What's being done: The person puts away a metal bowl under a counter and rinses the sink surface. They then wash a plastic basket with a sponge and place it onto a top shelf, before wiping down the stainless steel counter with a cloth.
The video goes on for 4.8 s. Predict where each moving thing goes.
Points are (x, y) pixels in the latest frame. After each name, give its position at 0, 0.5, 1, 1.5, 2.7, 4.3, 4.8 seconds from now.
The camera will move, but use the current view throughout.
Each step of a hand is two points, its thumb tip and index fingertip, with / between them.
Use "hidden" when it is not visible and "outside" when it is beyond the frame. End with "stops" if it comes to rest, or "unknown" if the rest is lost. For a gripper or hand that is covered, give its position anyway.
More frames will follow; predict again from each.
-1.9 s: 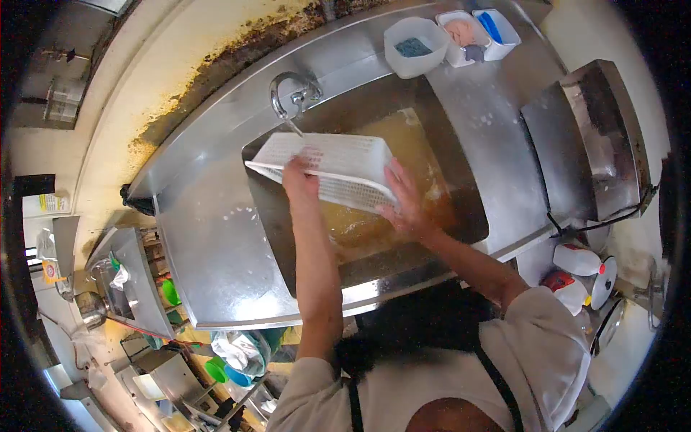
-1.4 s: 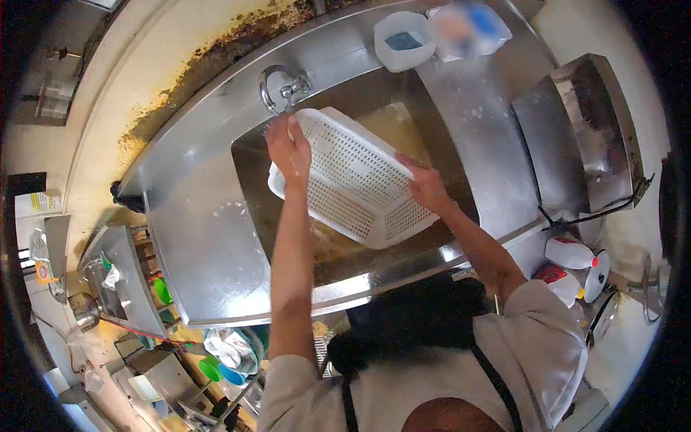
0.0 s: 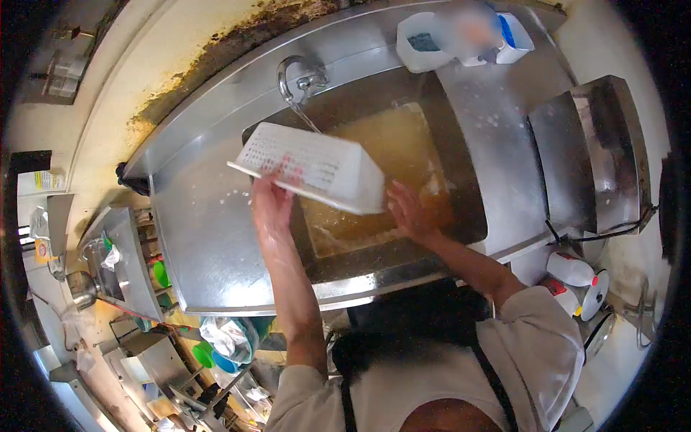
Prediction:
white perforated plastic basket: (311, 167) (270, 216) (289, 222) (397, 149) (412, 163) hidden hidden
left hand: (271, 170)/(269, 159) (215, 279)/(209, 257) (186, 281)/(195, 255) (287, 166)/(307, 158) (291, 93)/(305, 92) unknown
right hand: (394, 203)/(392, 188) (329, 143)/(314, 149) (358, 123)/(341, 132) (499, 135)/(494, 133) (482, 228)/(483, 224) unknown

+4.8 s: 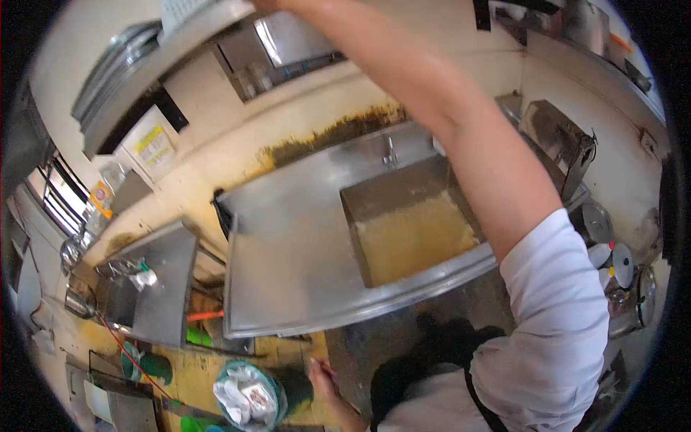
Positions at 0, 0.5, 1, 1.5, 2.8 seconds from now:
curved chrome faucet spout: (390, 140) (390, 140) (386, 141) (358, 139) (371, 138)
left hand: (310, 360)/(327, 361) (337, 360)/(343, 360) (316, 314)/(304, 331) (323, 304)/(308, 321) (314, 224)/(305, 215)
right hand: outside (324, 104)/(321, 96) (388, 148)/(377, 137) (357, 139)/(358, 135) (362, 141)/(362, 133)

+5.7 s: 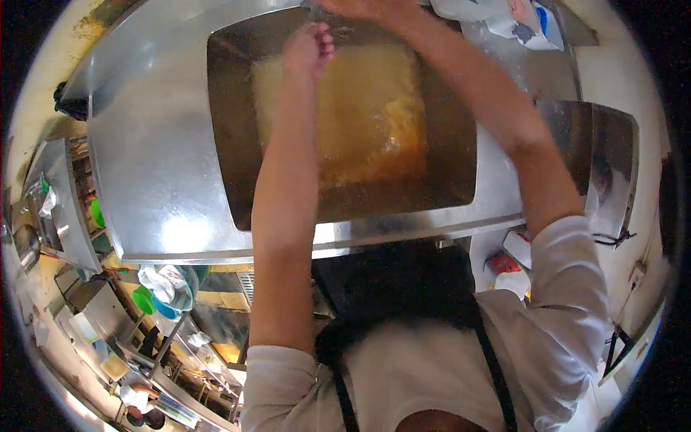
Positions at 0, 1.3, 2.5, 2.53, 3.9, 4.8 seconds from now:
left hand: (302, 28)/(311, 30) (203, 159)/(184, 153) (289, 143)/(295, 146) (288, 143)/(294, 146) (297, 153)/(305, 154) (293, 152)/(299, 157)
right hand: outside (335, 126)/(338, 122) (341, 118)/(337, 118) (344, 117)/(342, 117) (318, 142)/(316, 135) (335, 128)/(336, 123)

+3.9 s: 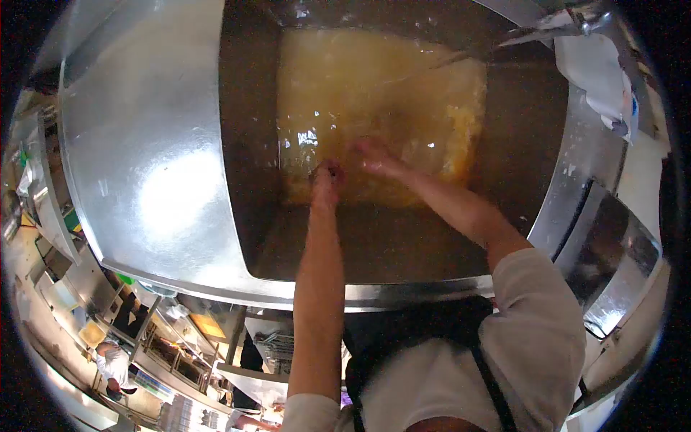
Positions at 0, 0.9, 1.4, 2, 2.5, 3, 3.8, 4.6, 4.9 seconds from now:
left hand: (320, 158)/(330, 162) (316, 158)/(324, 166) (314, 157)/(322, 164) (320, 152)/(328, 165) (152, 359)/(173, 368) (190, 277)/(163, 273) (214, 177)/(183, 167) unknown
right hand: (353, 155)/(350, 144) (371, 134)/(372, 126) (440, 162)/(444, 154) (360, 199)/(358, 191) (418, 157)/(420, 151) (381, 149)/(381, 139) (420, 21)/(402, 37) (549, 239)/(564, 239) (576, 159)/(590, 162)

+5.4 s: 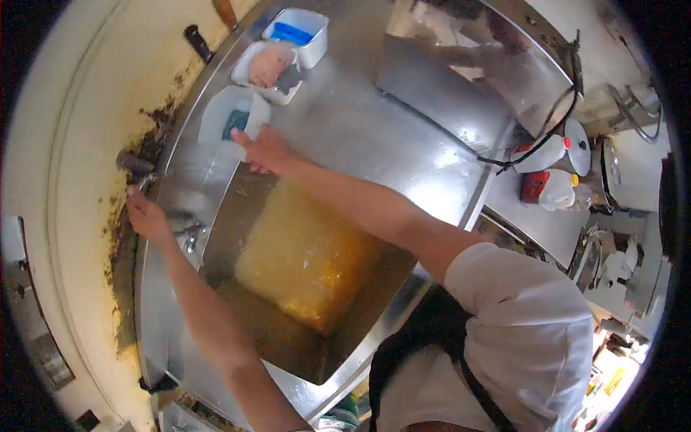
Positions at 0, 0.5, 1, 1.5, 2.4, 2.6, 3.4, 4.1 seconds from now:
curved chrome faucet spout: (144, 184) (140, 183) (141, 183) (145, 187) (142, 188) (137, 189) (139, 200) (139, 200)
translucent tub with green scouring pad: (233, 122) (242, 121) (276, 54) (299, 33) stops
white tub with pink and grey contents: (269, 71) (269, 71) (318, 19) (343, 12) stops
white tub with blue bar: (297, 36) (297, 36) outside hidden hidden hidden hidden hidden
stainless steel appliance with black cord: (475, 76) (475, 76) (475, 76) (475, 76) (475, 76) (475, 76) (495, 51) (479, 16)
left hand: (134, 186)/(136, 189) (131, 188)/(131, 191) (131, 193)/(133, 192) (136, 196)/(145, 198) (142, 201)/(130, 197) (136, 200)/(124, 198) (493, 135)/(458, 112) (489, 70)/(450, 52)
right hand: (236, 137)/(255, 144) (248, 126)/(255, 138) (282, 55)/(282, 61) (306, 85)/(319, 68) (266, 119)/(266, 100) (279, 185)/(272, 173) (529, 121)/(527, 107) (510, 65)/(513, 53)

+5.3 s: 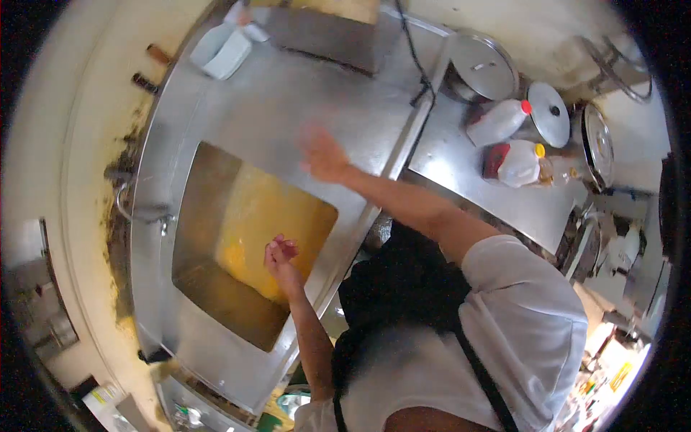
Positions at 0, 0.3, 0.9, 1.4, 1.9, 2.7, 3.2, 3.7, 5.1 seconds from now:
curved chrome faucet spout: (120, 203) (120, 203) (120, 203) (127, 194) (133, 204) (143, 222) stops
purple cloth: (497, 382) (497, 382) (497, 382) (497, 382) (497, 382) (497, 382) (404, 395) (257, 321) (182, 188)
left hand: (274, 243)/(283, 238) (239, 307)/(245, 301) (203, 153)/(193, 152) (119, 200)/(120, 190) (196, 240)/(201, 233) (492, 387)/(506, 387) (405, 410)/(402, 403) (243, 339)/(243, 333) (162, 210)/(159, 204)
right hand: (306, 169)/(301, 145) (275, 120)/(272, 106) (205, 113)/(199, 99) (249, 151)/(235, 143) (237, 171)/(232, 164) (211, 209)/(215, 212) (275, 255)/(275, 253) (173, 211)/(179, 215) (159, 192)/(162, 186)

